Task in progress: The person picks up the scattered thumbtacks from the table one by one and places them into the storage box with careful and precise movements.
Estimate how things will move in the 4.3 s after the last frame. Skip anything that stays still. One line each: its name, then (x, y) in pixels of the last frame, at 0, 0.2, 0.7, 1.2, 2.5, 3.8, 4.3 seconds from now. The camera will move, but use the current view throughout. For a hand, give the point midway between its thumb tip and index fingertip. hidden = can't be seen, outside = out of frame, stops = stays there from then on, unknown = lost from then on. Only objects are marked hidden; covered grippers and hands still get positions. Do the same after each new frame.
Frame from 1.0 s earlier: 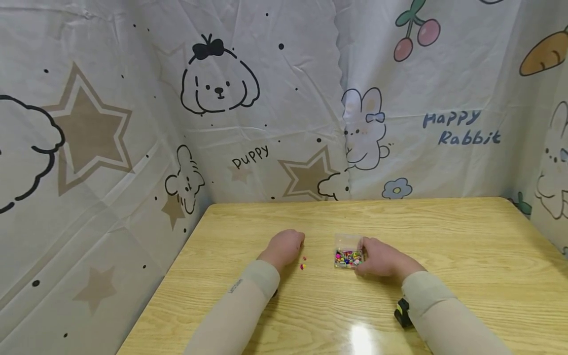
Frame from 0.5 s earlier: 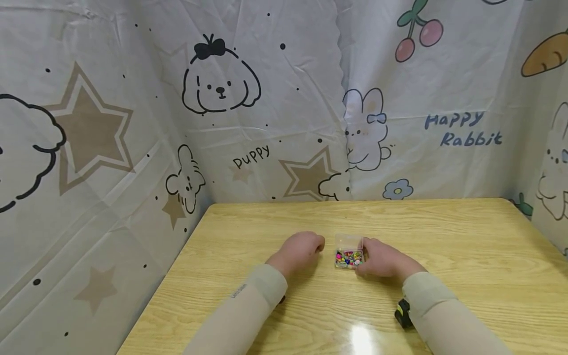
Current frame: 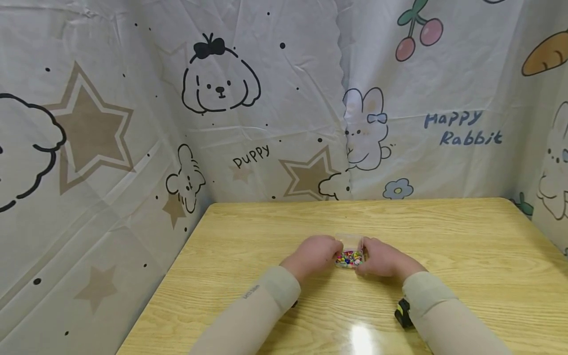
left hand: (328, 252) (333, 254) (326, 254) (303, 254) (327, 252) (328, 250) (300, 248)

